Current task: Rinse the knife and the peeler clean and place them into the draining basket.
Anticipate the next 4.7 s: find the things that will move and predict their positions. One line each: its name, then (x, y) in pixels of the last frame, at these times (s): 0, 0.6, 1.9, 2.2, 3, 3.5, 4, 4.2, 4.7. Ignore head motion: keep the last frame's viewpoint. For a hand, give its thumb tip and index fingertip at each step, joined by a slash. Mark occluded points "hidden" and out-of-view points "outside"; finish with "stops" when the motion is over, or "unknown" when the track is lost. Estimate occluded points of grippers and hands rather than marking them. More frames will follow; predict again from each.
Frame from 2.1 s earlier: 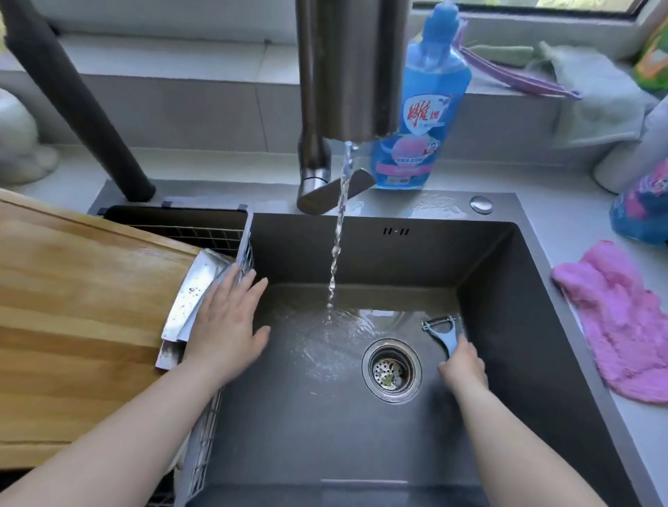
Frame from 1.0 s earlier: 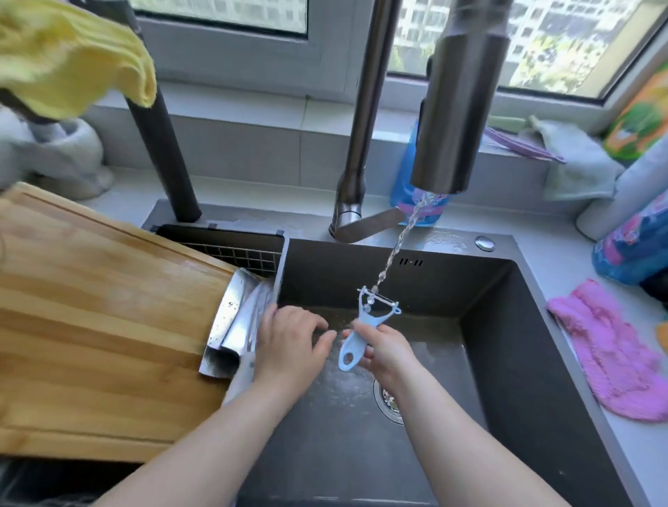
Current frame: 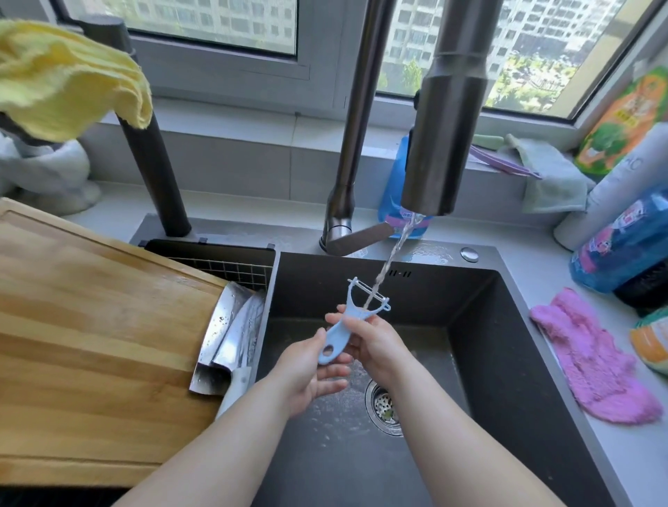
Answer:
light blue peeler: (353, 317) (361, 327) (358, 328) (361, 315) (375, 324) (364, 324) (367, 329) (358, 313) (283, 310)
left hand: (326, 326)/(347, 343) (351, 353)/(347, 342) (350, 356)/(350, 351) (352, 323)/(360, 330) (345, 340)/(344, 328) (336, 334)/(336, 329) (340, 338)/(345, 339) (340, 327)/(352, 338) (261, 316)/(267, 307)
right hand: (341, 312)/(333, 310) (354, 308)/(344, 322) (353, 310)/(343, 320) (351, 315)/(345, 321) (347, 326)/(349, 319) (348, 327)/(338, 331) (360, 313)/(349, 330) (340, 325)/(335, 317) (346, 332)/(339, 338)

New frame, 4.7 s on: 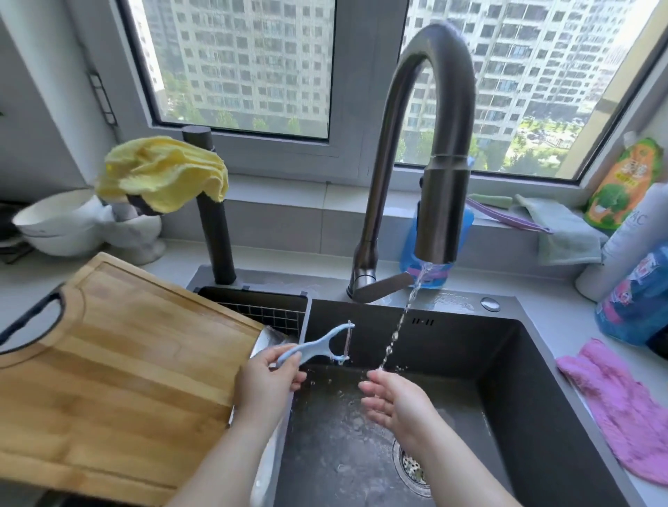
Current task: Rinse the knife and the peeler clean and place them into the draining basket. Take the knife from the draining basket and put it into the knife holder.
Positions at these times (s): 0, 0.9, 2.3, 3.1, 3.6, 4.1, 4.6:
light blue peeler: (315, 348) outside outside stops
left hand: (296, 352)/(301, 345) (133, 478)/(161, 467) (212, 450)/(218, 438) (326, 380)/(312, 334) (319, 372)/(305, 331) (248, 389)/(247, 363) (150, 480)/(152, 472)
right hand: (371, 372)/(365, 377) (263, 423)/(285, 378) (286, 435)/(296, 405) (391, 299)/(387, 305) (393, 270)/(382, 279) (372, 327)/(364, 324) (241, 432)/(260, 409)

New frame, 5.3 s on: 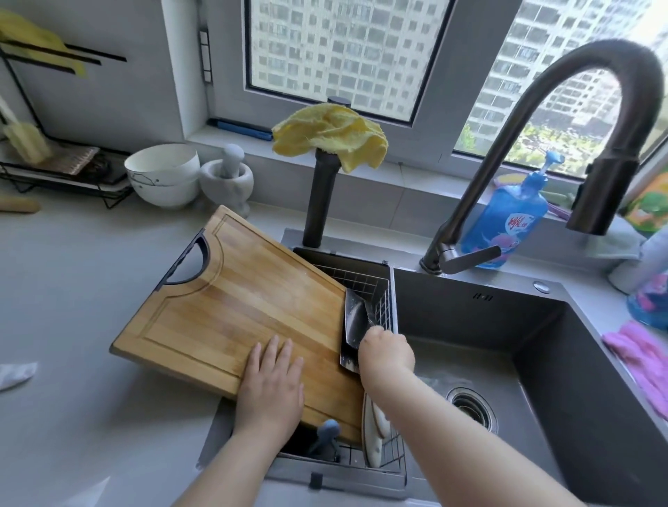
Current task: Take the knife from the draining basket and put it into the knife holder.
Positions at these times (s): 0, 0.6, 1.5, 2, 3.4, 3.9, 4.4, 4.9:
white-handled pointed chef's knife: (368, 318) (456, 292) (482, 361) (504, 402) (199, 217) hidden hidden hidden
left hand: (310, 366)/(307, 333) (309, 369)/(308, 337) (321, 362)/(318, 337) (562, 370)/(547, 330) outside unknown
right hand: (377, 347)/(378, 321) (521, 346)/(508, 308) (560, 350)/(542, 332) (566, 356)/(530, 329) unknown

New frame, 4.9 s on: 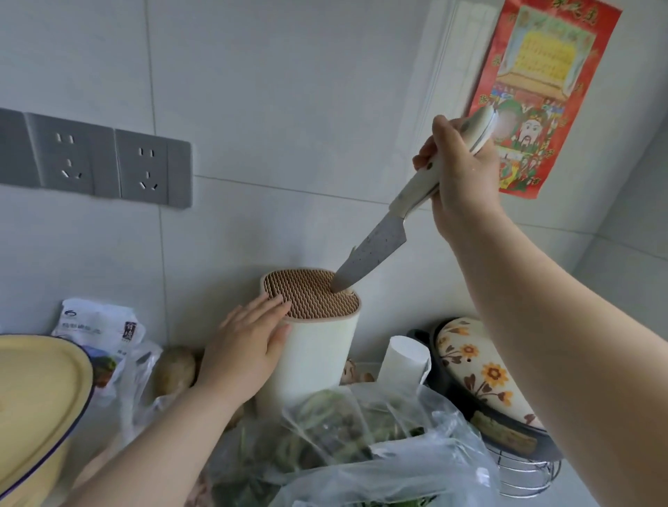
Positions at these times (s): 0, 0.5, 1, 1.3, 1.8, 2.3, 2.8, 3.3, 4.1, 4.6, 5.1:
white-handled pointed chef's knife: (373, 249) (344, 273) (337, 268) (342, 250) stops
left hand: (289, 322)/(287, 308) (277, 327)/(290, 315) (277, 323)/(291, 287) (278, 315)/(285, 286) outside unknown
right hand: (431, 121)/(438, 135) (338, 172)/(352, 182) (329, 227)/(347, 218) (390, 279)/(392, 265) outside unknown

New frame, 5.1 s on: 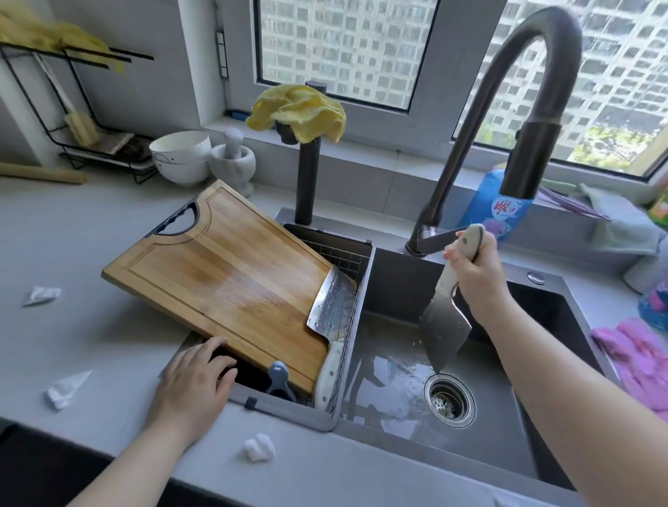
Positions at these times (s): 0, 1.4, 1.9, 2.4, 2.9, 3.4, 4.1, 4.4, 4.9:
white-handled small curved cleaver: (444, 329) outside hidden hidden hidden hidden hidden hidden hidden
left hand: (230, 372)/(227, 377) outside unknown
right hand: (446, 243)/(456, 233) outside unknown

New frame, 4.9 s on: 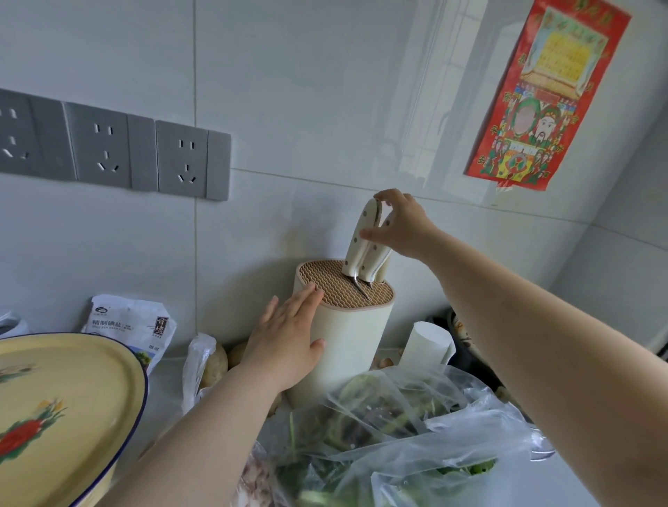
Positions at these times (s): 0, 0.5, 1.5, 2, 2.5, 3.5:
white-handled small curved cleaver: (355, 257) (360, 243) stops
left hand: (326, 324)/(320, 270) (407, 385)/(406, 353) unknown
right hand: (360, 230)/(373, 194) (493, 294)/(479, 289) unknown

